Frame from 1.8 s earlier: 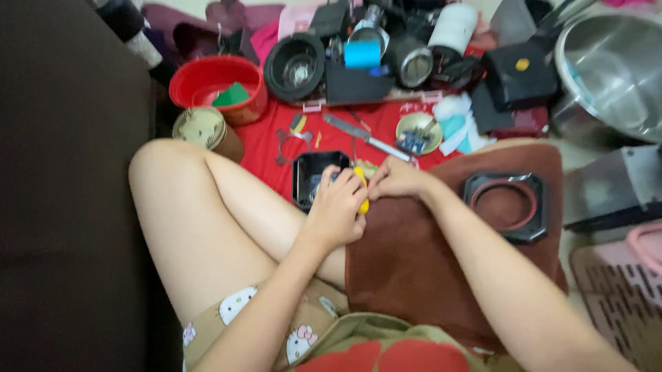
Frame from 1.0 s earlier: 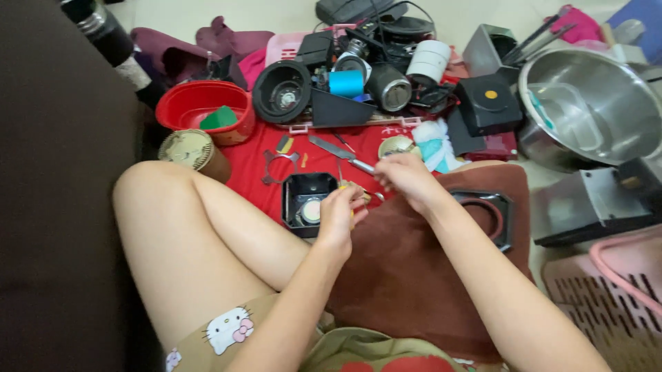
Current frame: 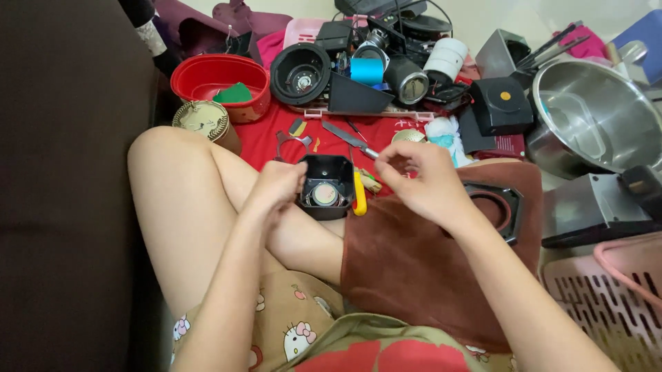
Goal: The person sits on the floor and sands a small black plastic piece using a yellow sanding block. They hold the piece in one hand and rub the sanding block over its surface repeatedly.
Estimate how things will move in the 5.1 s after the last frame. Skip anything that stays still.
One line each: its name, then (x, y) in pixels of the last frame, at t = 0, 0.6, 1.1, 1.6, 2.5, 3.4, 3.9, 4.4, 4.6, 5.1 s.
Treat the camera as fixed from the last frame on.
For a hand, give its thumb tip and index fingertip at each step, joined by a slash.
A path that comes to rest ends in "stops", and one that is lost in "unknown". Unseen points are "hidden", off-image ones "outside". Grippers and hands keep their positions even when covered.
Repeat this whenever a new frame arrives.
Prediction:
black speaker housing: (326, 186) (326, 186) (326, 186) (334, 185) (327, 185) (327, 186) (329, 177) (310, 177) (317, 181) (323, 184)
left hand: (309, 167)/(303, 182) (247, 85)/(250, 85) (342, 162)/(328, 153) (323, 191)/(306, 153) (298, 183)/(298, 176) (304, 178)/(298, 173) (304, 139)/(293, 156) (312, 139)/(299, 155) (311, 147)/(306, 160) (319, 148)/(311, 160)
right hand: (381, 167)/(374, 166) (423, 202)/(420, 205) (391, 202)/(390, 203) (382, 211)/(380, 213) (369, 216)/(373, 221) (376, 211)/(378, 216) (289, 185)/(302, 195) (317, 211)/(310, 194) (319, 217)/(319, 204) (315, 218)/(314, 209)

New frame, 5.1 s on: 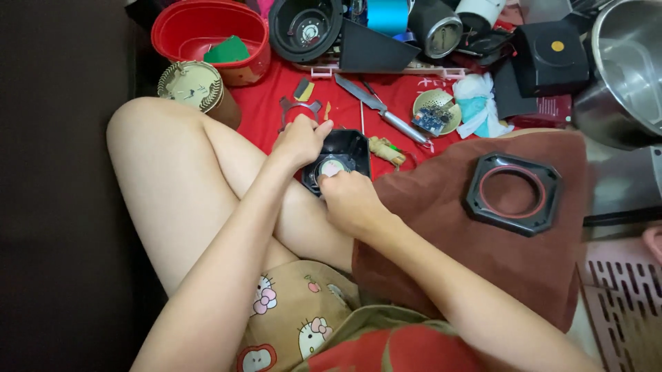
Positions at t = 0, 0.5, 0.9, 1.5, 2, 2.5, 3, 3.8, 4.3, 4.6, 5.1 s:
black speaker housing: (337, 161) (339, 161) (338, 162) (340, 162) (340, 162) (342, 163) (339, 152) (304, 133) (322, 154) stops
flat black plastic piece: hidden hidden hidden hidden hidden hidden (337, 187) (411, 224) (412, 222) (407, 221) (378, 230)
left hand: (333, 120)/(322, 132) (333, 122)/(324, 135) (335, 122)/(328, 136) (337, 122)/(331, 136) (338, 124)/(332, 137) (342, 124)/(334, 139) (336, 122)/(327, 136) (284, 117)/(286, 103) (307, 131)/(302, 108) (354, 170)/(367, 164) (377, 193)/(410, 225)
right hand: (328, 200)/(327, 188) (332, 200)/(331, 184) (331, 195)/(330, 187) (334, 190)/(335, 188) (337, 189)/(333, 186) (342, 190)/(340, 195) (343, 179)/(351, 188) (414, 201)/(406, 206) (417, 201)/(409, 203) (412, 198)/(401, 195) (392, 206)/(388, 200)

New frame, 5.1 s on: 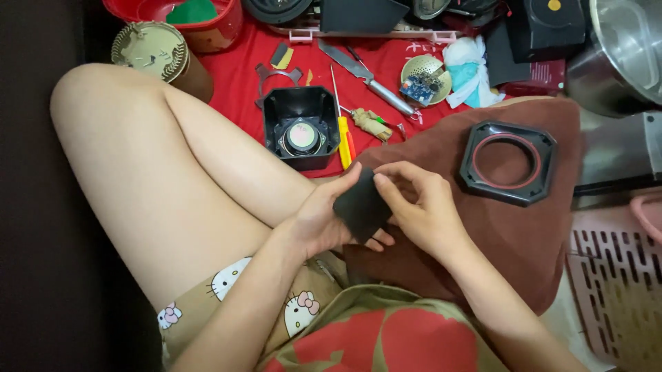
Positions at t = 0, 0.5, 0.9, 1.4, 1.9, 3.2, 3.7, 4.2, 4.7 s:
flat black plastic piece: (363, 206) (347, 201) (348, 207) (353, 206) (356, 203) (359, 155) (364, 172) (364, 168) (369, 168)
yellow and gray sanding block: (281, 57) (281, 57) (291, 56) (306, 54) (327, 52) (365, 185) (374, 155) (367, 171) (390, 153)
left hand: (362, 166)/(397, 200) (355, 169)/(377, 184) (358, 177)/(375, 191) (364, 175)/(379, 190) (353, 157)/(386, 180) (355, 124)/(384, 130) (360, 134)/(381, 144) (362, 133)/(374, 138) (357, 127)/(385, 138)
right hand: (378, 180)/(373, 174) (428, 133)/(409, 148) (266, 65)/(258, 67) (290, 60)/(289, 55) (327, 57)/(329, 49) (352, 183)/(365, 177) (370, 150)/(382, 145) (356, 166)/(372, 161) (384, 147)/(398, 144)

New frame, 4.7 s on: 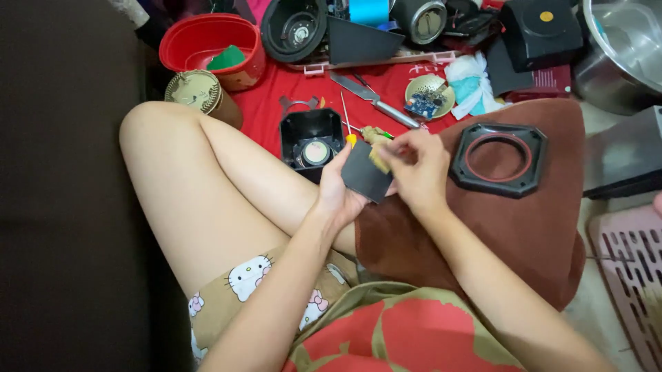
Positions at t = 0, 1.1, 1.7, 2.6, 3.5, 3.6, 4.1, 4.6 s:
flat black plastic piece: (366, 173) (370, 177) (362, 170) (356, 163) (355, 165) (352, 159) (352, 161) (360, 167)
yellow and gray sanding block: (382, 156) (380, 149) (378, 156) (351, 182) (361, 159) (357, 171) (354, 168) (362, 151)
left hand: (352, 137)/(379, 145) (362, 147)/(382, 149) (340, 139)/(371, 140) (326, 135)/(364, 127) (327, 135)/(366, 126) (322, 135)/(358, 124) (321, 134)/(360, 126) (336, 135)/(370, 132)
right hand: (376, 152)/(389, 148) (378, 140)/(384, 139) (371, 153)/(377, 145) (351, 189)/(370, 144) (359, 162)/(384, 131) (356, 175)/(379, 140) (350, 174)/(375, 137) (359, 157)/(385, 127)

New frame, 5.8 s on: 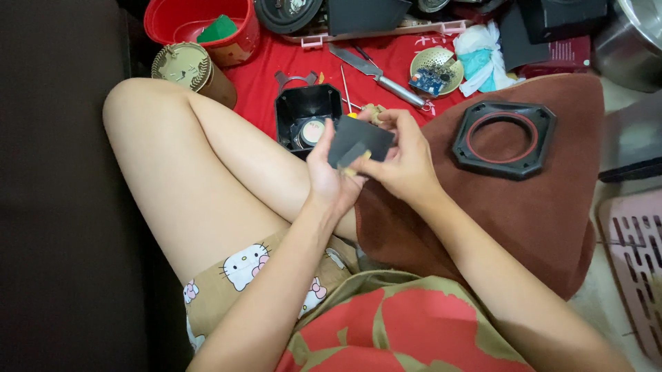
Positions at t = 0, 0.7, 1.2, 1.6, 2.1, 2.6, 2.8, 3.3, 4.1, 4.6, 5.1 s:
flat black plastic piece: (359, 145) (355, 143) (356, 145) (372, 150) (348, 160) (352, 153) (360, 157) (360, 157) (349, 150) (347, 153) (356, 163)
yellow and gray sanding block: (354, 159) (357, 158) (364, 153) (384, 132) (345, 150) (351, 167) (357, 166) (347, 151) (335, 159) (343, 157) hidden
left hand: (329, 112)/(369, 108) (313, 113)/(367, 106) (314, 110)/(367, 106) (338, 113)/(383, 116) (340, 122)/(371, 126) (338, 117)/(370, 104) (338, 117)/(380, 106) (319, 118)/(374, 103) (307, 122)/(360, 101) (309, 118)/(360, 99) (340, 118)/(389, 113)
right hand: (346, 161)/(373, 114) (354, 163)/(379, 122) (361, 155)/(377, 123) (377, 132)/(379, 135) (359, 152)/(353, 153) (342, 166)/(354, 154) (351, 155)/(367, 151) (319, 197)/(331, 157) (313, 198)/(316, 148) (337, 170)/(340, 156) (364, 150)/(378, 162)

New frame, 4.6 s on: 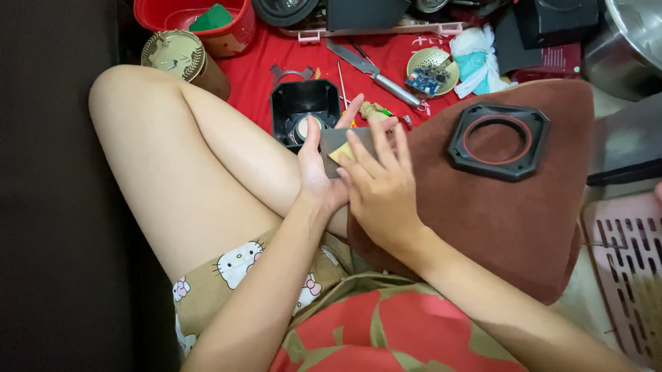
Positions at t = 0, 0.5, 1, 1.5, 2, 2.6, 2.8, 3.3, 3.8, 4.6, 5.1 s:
flat black plastic piece: (345, 150) (354, 160) (354, 162) (351, 160) (353, 157) (353, 159) (358, 152) (354, 159) stops
left hand: (308, 113)/(360, 96) (341, 114)/(389, 111) (341, 116)/(385, 115) (334, 114)/(385, 115) (337, 115)/(387, 117) stops
right hand: (337, 166)/(339, 153) (363, 148)/(377, 160) (364, 149)/(372, 159) (354, 150)/(363, 165) (354, 156)/(365, 171) (356, 148)/(368, 167) (345, 160)/(361, 180) (361, 148)/(374, 169) (360, 149)/(374, 171) (356, 149)/(371, 167) (354, 153)/(367, 173)

